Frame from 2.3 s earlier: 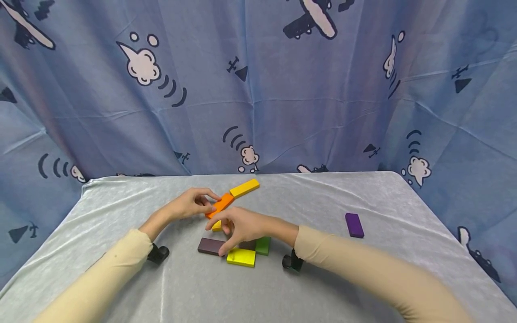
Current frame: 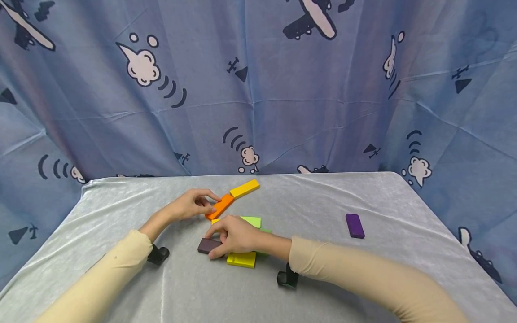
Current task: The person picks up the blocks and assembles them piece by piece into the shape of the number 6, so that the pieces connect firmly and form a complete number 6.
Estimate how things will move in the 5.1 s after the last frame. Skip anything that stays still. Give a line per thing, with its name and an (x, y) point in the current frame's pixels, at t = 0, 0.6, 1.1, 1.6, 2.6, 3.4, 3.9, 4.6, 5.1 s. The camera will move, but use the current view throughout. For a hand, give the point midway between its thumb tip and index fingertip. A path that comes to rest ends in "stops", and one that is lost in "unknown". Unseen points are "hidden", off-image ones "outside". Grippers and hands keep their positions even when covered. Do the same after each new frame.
right hand: (216, 248) (218, 246) (223, 247) (221, 246) (223, 248) (224, 247) (227, 247) stops

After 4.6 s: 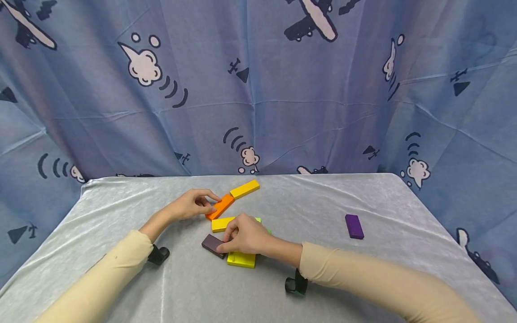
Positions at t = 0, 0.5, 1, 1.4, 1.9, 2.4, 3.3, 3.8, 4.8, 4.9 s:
purple block: (354, 226) (354, 226) (354, 226) (354, 226) (354, 226) (354, 226) (354, 226) (354, 226) (346, 213) (339, 210)
right hand: (230, 248) (231, 248) (232, 248) (237, 238) (279, 219) (318, 213) (358, 217) (363, 224) (351, 214) (344, 211)

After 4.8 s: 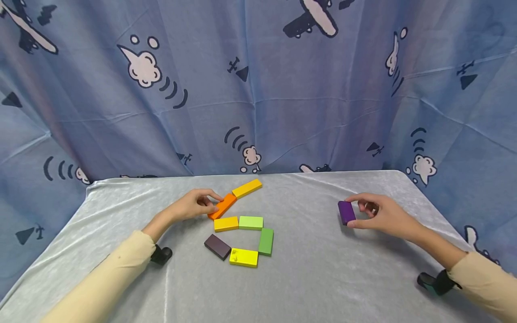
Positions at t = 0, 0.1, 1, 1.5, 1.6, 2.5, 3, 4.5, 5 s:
purple block: (347, 213) (339, 210) (268, 213) (243, 216) (239, 217) (211, 221) (208, 225) (200, 229) (199, 227)
right hand: (355, 213) (347, 210) (276, 213) (251, 217) (246, 218) (221, 221) (216, 226) (208, 227) (208, 225)

